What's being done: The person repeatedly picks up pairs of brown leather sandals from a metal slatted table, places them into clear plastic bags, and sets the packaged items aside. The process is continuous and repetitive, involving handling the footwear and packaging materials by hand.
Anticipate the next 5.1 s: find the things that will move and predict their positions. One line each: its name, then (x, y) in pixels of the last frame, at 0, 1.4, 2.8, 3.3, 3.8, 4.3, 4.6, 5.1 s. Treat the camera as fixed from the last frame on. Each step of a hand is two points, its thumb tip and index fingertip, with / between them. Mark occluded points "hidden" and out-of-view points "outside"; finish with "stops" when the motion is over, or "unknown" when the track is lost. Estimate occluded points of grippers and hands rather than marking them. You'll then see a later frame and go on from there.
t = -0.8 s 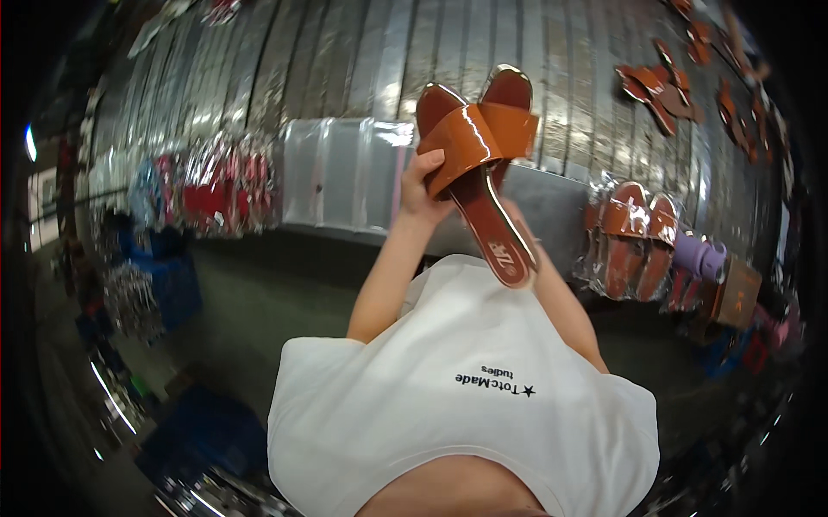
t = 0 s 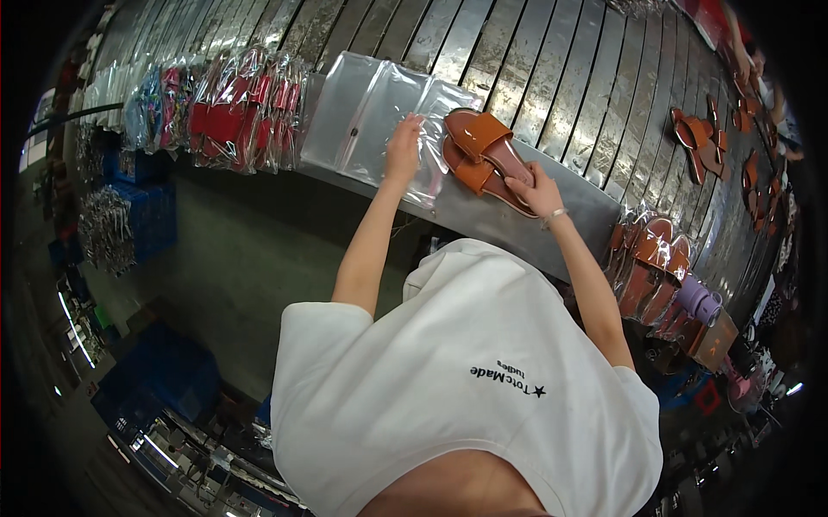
pair of brown sandals: (489, 156) (641, 135) (562, 147) (555, 147) (552, 169) (664, 288) (659, 275) (659, 275)
clear plastic bag: (411, 140) (664, 135) (555, 157) (548, 175) (545, 178) (665, 285) (662, 268) (662, 268)
pair of brown sandals: (692, 142) (692, 142) (692, 142) (692, 142) (692, 142) (692, 142) (688, 132) (652, 137)
left hand: (415, 130)/(413, 124) (627, 168)/(637, 139) (525, 196)/(526, 190) (481, 198)/(489, 207) (496, 174)/(497, 175) (718, 114)/(709, 107) (692, 122)/(688, 137) (646, 137)/(640, 110)
right hand: (507, 181)/(523, 168) (646, 181)/(645, 169) (555, 193)/(576, 177) (545, 277)/(548, 275) (568, 209)/(563, 209) (651, 246)/(647, 236) (644, 251)/(634, 237) (682, 204)/(707, 198)

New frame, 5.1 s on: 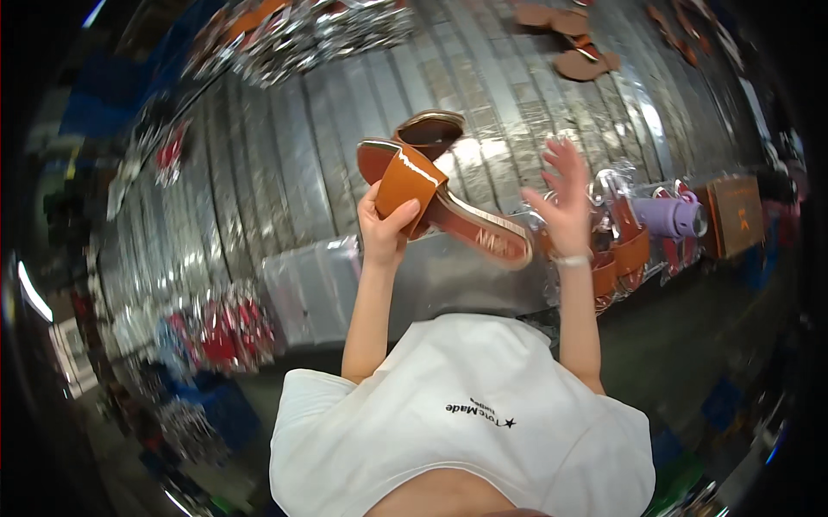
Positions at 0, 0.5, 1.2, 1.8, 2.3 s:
pair of brown sandals: (430, 184) (364, 263) (373, 320) (377, 222) (458, 241)
clear plastic bag: (323, 288) (323, 288) (310, 303) (360, 199) (461, 255)
left hand: (416, 198)/(407, 171) (352, 283)/(322, 279) (317, 304)/(316, 298) (390, 300)/(383, 289) (444, 294)/(449, 282)
right hand: (524, 195)/(558, 148) (404, 279)/(411, 277) (387, 313)/(394, 291) (397, 243)/(408, 238) (470, 268)/(489, 239)

